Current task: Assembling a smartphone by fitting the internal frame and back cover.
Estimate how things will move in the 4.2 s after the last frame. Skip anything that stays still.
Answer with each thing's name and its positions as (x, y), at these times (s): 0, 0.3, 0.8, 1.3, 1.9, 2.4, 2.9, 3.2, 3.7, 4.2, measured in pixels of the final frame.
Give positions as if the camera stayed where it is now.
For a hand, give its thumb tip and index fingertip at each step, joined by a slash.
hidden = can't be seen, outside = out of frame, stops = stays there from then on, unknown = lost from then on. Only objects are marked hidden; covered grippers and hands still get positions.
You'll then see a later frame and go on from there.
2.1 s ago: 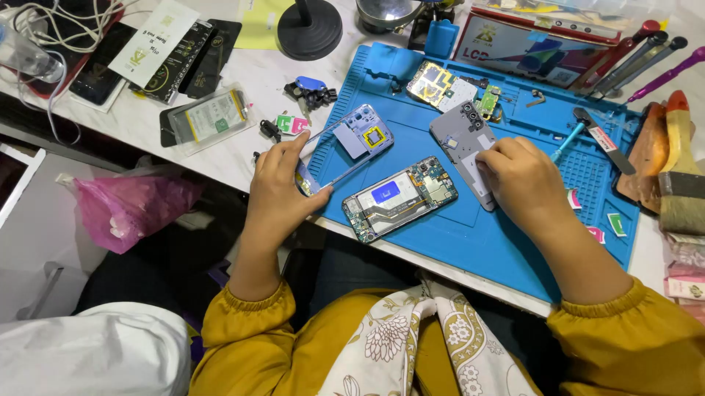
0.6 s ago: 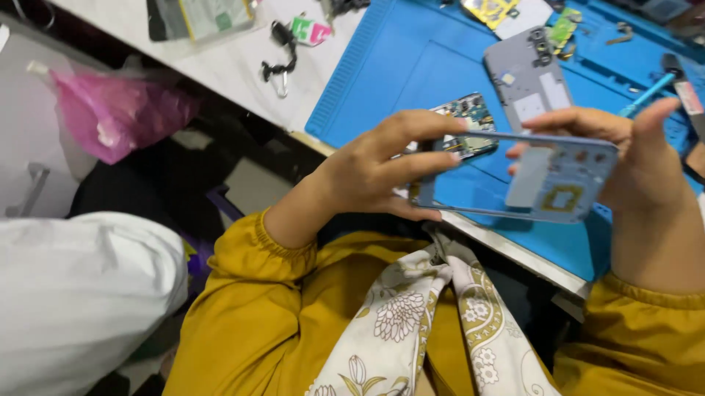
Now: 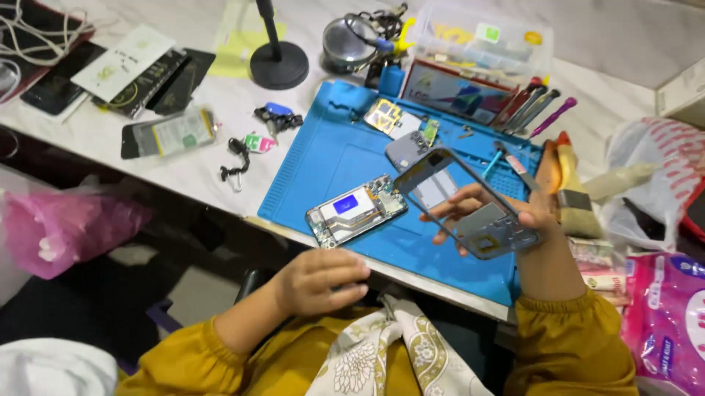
light blue phone midframe: (467, 205) (516, 154) (516, 150) (514, 151) (457, 185) (457, 187) (466, 179) (469, 179) (473, 164) (460, 168)
left hand: (363, 291)/(365, 291) (327, 318)/(347, 296) (329, 310)/(325, 307) (323, 310)/(321, 306) (315, 307)/(315, 306) (324, 301)/(317, 300) (352, 239)/(356, 238) (414, 139)/(418, 139) (424, 154)/(435, 145) (417, 140)/(427, 131)
right hand: (522, 219)/(456, 201) (549, 184)/(505, 149) (550, 166)/(502, 143) (549, 167)/(504, 144) (465, 218)/(458, 171) (463, 229)/(459, 176) (469, 217)/(473, 167) (471, 219)/(475, 166) (470, 207)/(483, 151) (460, 207)/(472, 155)

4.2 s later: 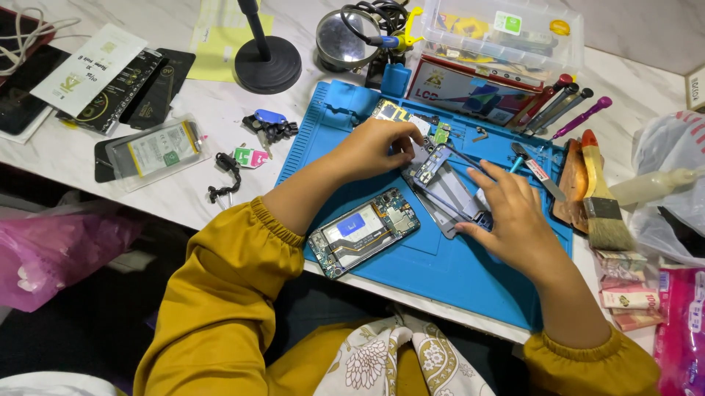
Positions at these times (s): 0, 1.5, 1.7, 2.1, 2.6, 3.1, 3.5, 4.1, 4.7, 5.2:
light blue phone midframe: (456, 186) (467, 190) (467, 190) (466, 190) (465, 190) (464, 191) (465, 190) (463, 190) (449, 202) (446, 185)
left hand: (407, 158)/(418, 148) (403, 179)/(407, 169) (404, 178)/(406, 172) (406, 180)/(409, 168) (403, 173)/(411, 167) (404, 174)/(409, 171) (410, 167)/(418, 162) (407, 158)/(409, 152) (399, 143)/(407, 135) (383, 195)/(381, 189)
right hand: (458, 228)/(469, 172) (472, 233)/(482, 172) (472, 233)/(482, 173) (470, 234)/(481, 174) (469, 235)/(480, 174) (469, 234)/(480, 174) (469, 233)/(482, 173) (466, 225)/(481, 170) (463, 237)/(463, 186) (455, 221)/(466, 174)

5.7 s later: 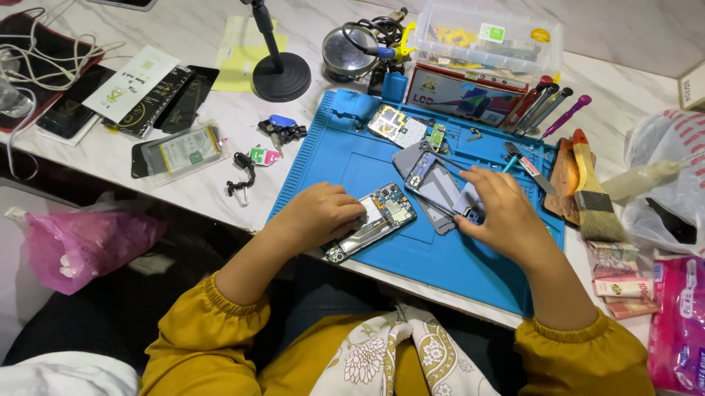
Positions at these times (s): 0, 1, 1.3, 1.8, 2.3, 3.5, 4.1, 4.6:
light blue phone midframe: (445, 188) (452, 181) (455, 178) (463, 177) (455, 174) (461, 175) (460, 180) (501, 163)
gray phone back cover: (433, 186) (433, 186) (430, 186) (445, 195) stops
left hand: (358, 223)/(361, 214) (392, 146)/(397, 144) (392, 163)/(397, 156) (408, 158)/(415, 154) (392, 160)/(397, 157) (394, 164)/(399, 161) (397, 165)/(400, 165) (394, 166)/(400, 168)
right hand: (458, 220)/(462, 174) (464, 214)/(469, 165) (470, 211)/(476, 162) (472, 208)/(482, 160) (464, 204)/(476, 156) (475, 210)/(486, 155) (471, 209)/(479, 157) (537, 175)/(507, 152)

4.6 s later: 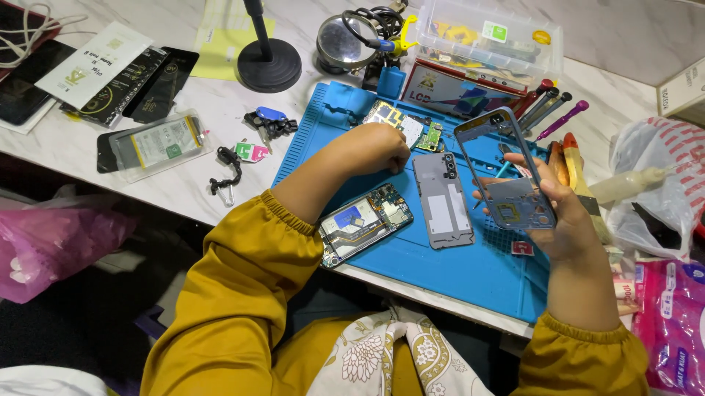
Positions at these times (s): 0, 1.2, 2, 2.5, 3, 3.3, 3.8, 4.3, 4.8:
light blue phone midframe: (503, 169) (470, 184) (469, 190) (470, 189) (473, 186) (497, 168) (497, 168) (483, 176) (456, 196)
left hand: (389, 166)/(395, 169) (442, 132)/(442, 136) (446, 129)/(447, 133) (447, 130)/(456, 137) (446, 124)/(452, 125) (415, 141)/(417, 147) (412, 166)/(416, 168) (435, 122)/(431, 128) (449, 134)/(446, 130)
right hand: (542, 184)/(509, 158) (505, 184)/(463, 173) (506, 185)/(460, 174) (504, 185)/(461, 174) (508, 184)/(463, 173) (539, 168)/(490, 161) (536, 167)/(491, 161) (518, 172)/(477, 169) (478, 190)/(459, 179)

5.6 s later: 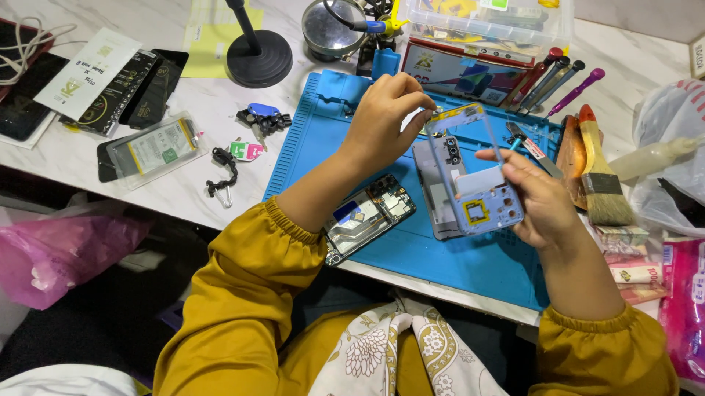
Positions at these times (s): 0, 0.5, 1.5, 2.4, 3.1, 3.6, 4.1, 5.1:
light blue phone midframe: (473, 169) (498, 151) (464, 191) (493, 163) (500, 157) (497, 159) (465, 190) (508, 156)
left hand: (430, 111)/(431, 108) (436, 159)/(430, 162) (443, 123)/(436, 122) (420, 125)/(418, 124) (418, 165)/(417, 170) (422, 162)/(419, 163) (436, 124)/(435, 121) (431, 125)/(426, 125)
right hand: (505, 164)/(483, 153) (534, 152)/(510, 142) (487, 176)/(465, 171) (530, 155)/(505, 149) (535, 157)/(511, 145) (531, 157)/(507, 147) (489, 177)/(467, 172) (545, 154)/(518, 146)

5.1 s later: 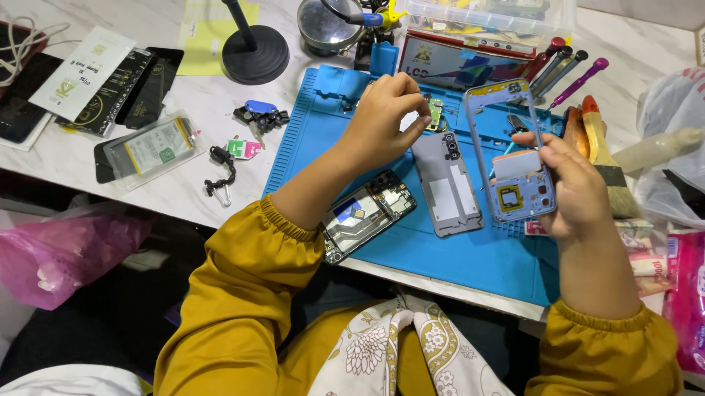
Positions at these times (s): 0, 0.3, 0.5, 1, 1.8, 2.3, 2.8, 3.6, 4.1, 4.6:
light blue phone midframe: (509, 150) (502, 150) (498, 149) (496, 150) (463, 192) (461, 194) (470, 180) (526, 139) stops
left hand: (429, 119)/(424, 119) (421, 164)/(423, 165) (416, 172)/(421, 167) (418, 168)/(419, 167) (438, 130)/(439, 130) (442, 130)/(443, 130) (435, 118)/(443, 115) (420, 178)/(419, 177) (415, 164)/(409, 167) (443, 171)/(456, 169)
right hand: (546, 146)/(518, 139) (536, 150)/(516, 140) (530, 153)/(515, 141) (528, 155)/(515, 139) (486, 178)/(466, 174) (487, 179)/(466, 177) (499, 171)/(477, 162) (565, 143)/(541, 128) stops

